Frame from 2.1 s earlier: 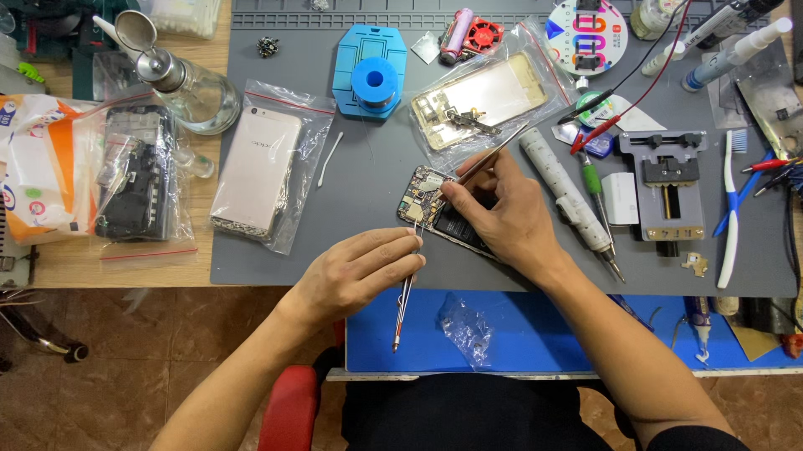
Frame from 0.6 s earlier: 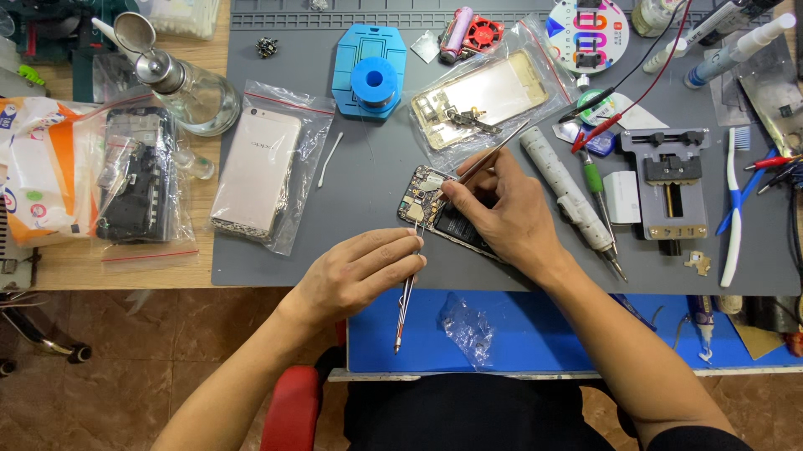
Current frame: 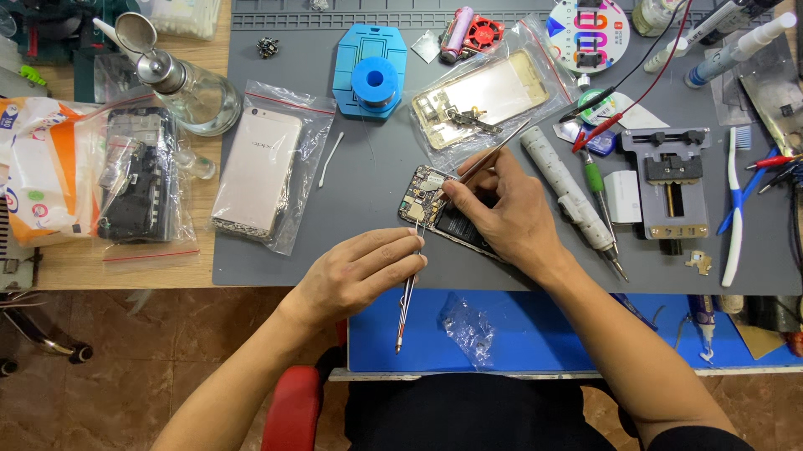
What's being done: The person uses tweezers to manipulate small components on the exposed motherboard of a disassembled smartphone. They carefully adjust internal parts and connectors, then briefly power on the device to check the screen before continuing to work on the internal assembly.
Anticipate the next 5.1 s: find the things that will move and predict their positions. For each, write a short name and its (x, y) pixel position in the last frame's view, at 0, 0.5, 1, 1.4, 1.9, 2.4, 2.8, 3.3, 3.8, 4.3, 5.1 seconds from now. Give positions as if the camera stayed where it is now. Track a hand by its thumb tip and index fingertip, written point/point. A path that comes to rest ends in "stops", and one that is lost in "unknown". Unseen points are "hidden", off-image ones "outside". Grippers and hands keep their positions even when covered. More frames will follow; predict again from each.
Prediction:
disassembled black smartphone: (457, 217) (457, 217) (457, 217) (457, 217) (457, 217) (472, 217) (469, 218) (585, 182) (557, 185) (462, 234) (458, 229)
tweezers with red-marked handle: (409, 287) (409, 287) (409, 287) (410, 286) (408, 290) (328, 250) (326, 245) (326, 240) (342, 247) (315, 242) (323, 242)
flat silver metal pry tool: (489, 154) (488, 155) (488, 156) (488, 155) (637, 141) (504, 207) (500, 195) (520, 265) (501, 264) (505, 211) (493, 204)
left hand: (414, 268)/(429, 261) (412, 268)/(429, 259) (412, 267)/(429, 260) (412, 265)/(430, 260) (410, 270)/(423, 261) (347, 238)/(356, 221) (344, 232)/(352, 218) (343, 231)/(349, 216) (362, 236)/(367, 218) (332, 230)/(340, 213) (345, 233)/(351, 218)
right hand: (445, 182)/(463, 174) (445, 183)/(463, 172) (445, 185)/(463, 174) (445, 183)/(464, 173) (603, 163)/(573, 157) (474, 261)/(500, 191) (470, 261)/(499, 189) (552, 198)/(525, 194) (531, 198)/(507, 196) (481, 208)/(484, 216) (474, 201)/(478, 199)

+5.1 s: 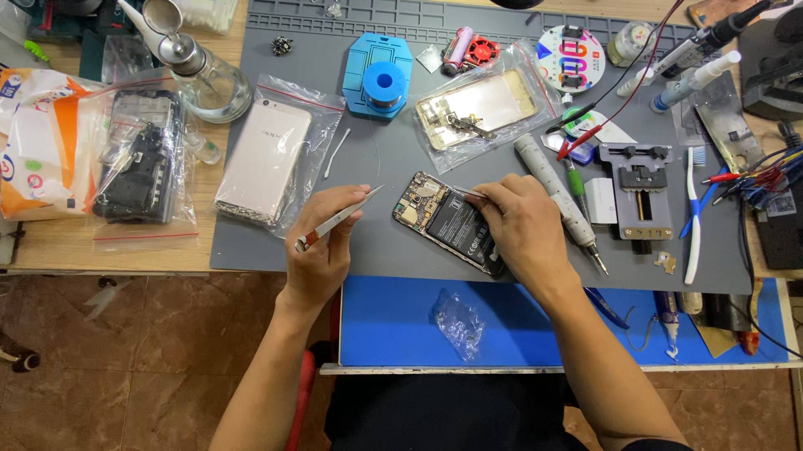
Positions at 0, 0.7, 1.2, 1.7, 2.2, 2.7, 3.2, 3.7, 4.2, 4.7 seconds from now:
disassembled black smartphone: (455, 223) (451, 226) (451, 226) (451, 226) (451, 226) (452, 220) (461, 212) (474, 188) (452, 220) (449, 220)
tweezers with red-marked handle: (338, 219) (342, 218) (343, 217) (341, 216) (343, 220) (345, 224) (316, 213) (318, 211) stops
flat silver metal pry tool: (489, 199) (457, 184) (453, 188) (455, 185) (466, 192) (504, 225) (494, 227) (522, 185) (496, 254) (489, 200)
left hand: (358, 212)/(366, 198) (361, 211)/(369, 198) (363, 212)/(370, 198) (363, 212)/(370, 200) (364, 219)/(371, 205) (364, 221)/(374, 210) (335, 211)/(348, 199) (336, 209)/(348, 200) (341, 209)/(352, 197) (342, 210)/(352, 198)
right hand: (472, 196)/(475, 195) (434, 200)/(435, 186) (431, 202)/(431, 188) (436, 194)/(442, 187) (432, 203)/(444, 192) (452, 254)/(464, 207) (465, 234)/(472, 219) (497, 188)/(498, 184) (446, 258)/(451, 245) (439, 200)/(448, 201)

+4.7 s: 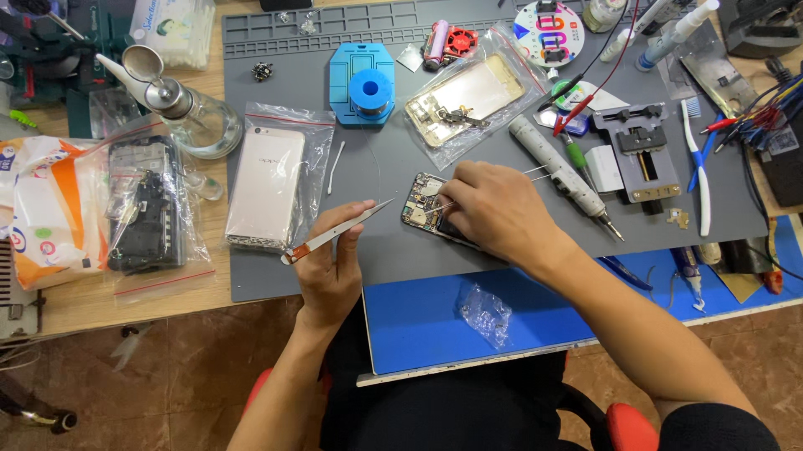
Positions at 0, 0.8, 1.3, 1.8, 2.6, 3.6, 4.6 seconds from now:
tweezers with red-marked handle: (338, 229) (340, 232) (345, 234) (354, 236) (353, 236) (385, 265) (407, 276)
flat silver metal pry tool: (496, 189) (472, 193) (468, 192) (491, 190) (488, 187) (572, 152) (554, 174)
left hand: (356, 226)/(364, 212) (359, 227)/(367, 212) (364, 228)/(370, 214) (376, 228)/(381, 213) (375, 228)/(380, 213) (412, 243)/(414, 231) (413, 256)/(424, 247)
right hand: (446, 198)/(456, 197) (441, 204)/(452, 196) (448, 198)/(451, 189) (451, 197)/(444, 192) (455, 200)/(449, 199) (555, 133)/(526, 151) (518, 154)/(507, 165)

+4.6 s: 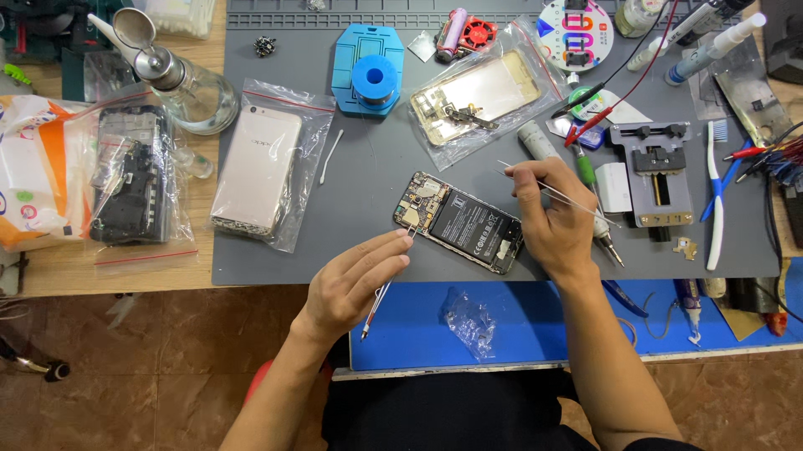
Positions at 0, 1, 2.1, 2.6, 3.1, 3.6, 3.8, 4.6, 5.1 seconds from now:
flat silver metal pry tool: (556, 192) (553, 196) (552, 197) (568, 182) (518, 190) (496, 187) stops
right hand: (520, 167)/(508, 176) (514, 171)/(504, 176) (512, 173)/(501, 176) (521, 166)/(524, 156) (468, 196)/(468, 179) (449, 203)/(451, 197) (450, 203)/(450, 200) (444, 204)/(446, 200) (442, 203)/(445, 198)

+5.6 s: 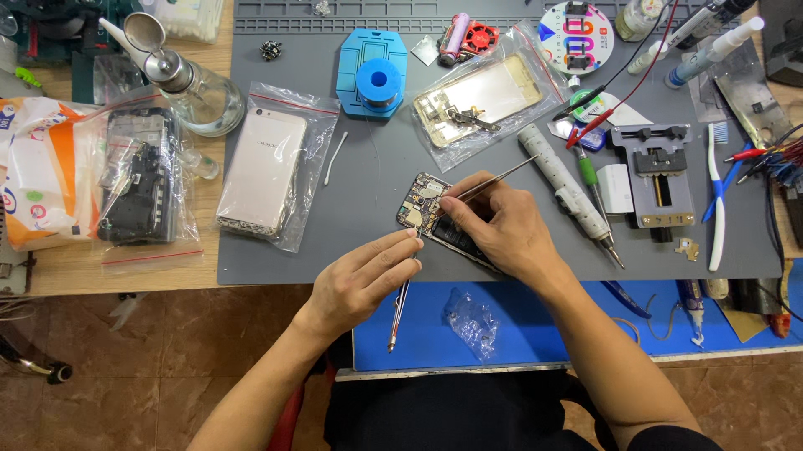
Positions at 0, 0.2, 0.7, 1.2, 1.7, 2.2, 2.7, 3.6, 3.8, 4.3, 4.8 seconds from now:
flat silver metal pry tool: (491, 182) (490, 182) (490, 184) (489, 183) (491, 181) (490, 181) (490, 181) (494, 182) (495, 183) (568, 165) (533, 184)
right hand: (446, 202)/(448, 199) (446, 202)/(448, 198) (444, 203)/(448, 197) (444, 203)/(448, 199) (444, 202)/(447, 199) (443, 201)/(448, 199) (443, 202)/(448, 199) (444, 202)/(449, 199) (444, 201)/(449, 200) (494, 175)/(491, 172) (520, 193)/(541, 171)

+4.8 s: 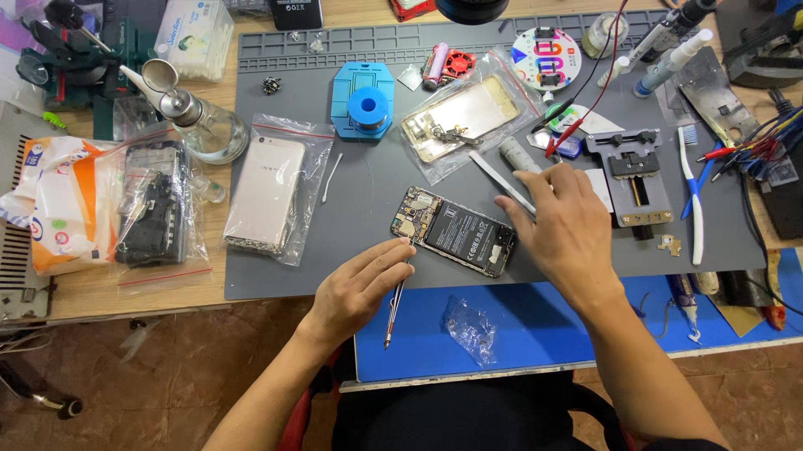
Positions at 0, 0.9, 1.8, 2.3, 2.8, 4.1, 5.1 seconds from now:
disassembled black smartphone: (454, 232) (449, 233) (492, 175) (450, 227) (452, 238) stops
tweezers with red-marked handle: (398, 292) (323, 276) (318, 268) (311, 262) (320, 260) (369, 245) (352, 235)
flat silver metal pry tool: (506, 185) (487, 194) stops
left hand: (404, 271)/(411, 269) (341, 262)/(347, 257) (338, 253)/(343, 249) (330, 249)/(335, 243) (338, 249)/(343, 242) (384, 242)/(393, 237) (369, 234)/(378, 226)
right hand: (503, 199)/(521, 177) (446, 270)/(457, 203) (544, 172)/(446, 176) (448, 261)/(457, 196) (445, 221)/(441, 210) (423, 221)/(437, 212) (450, 224)/(429, 220)

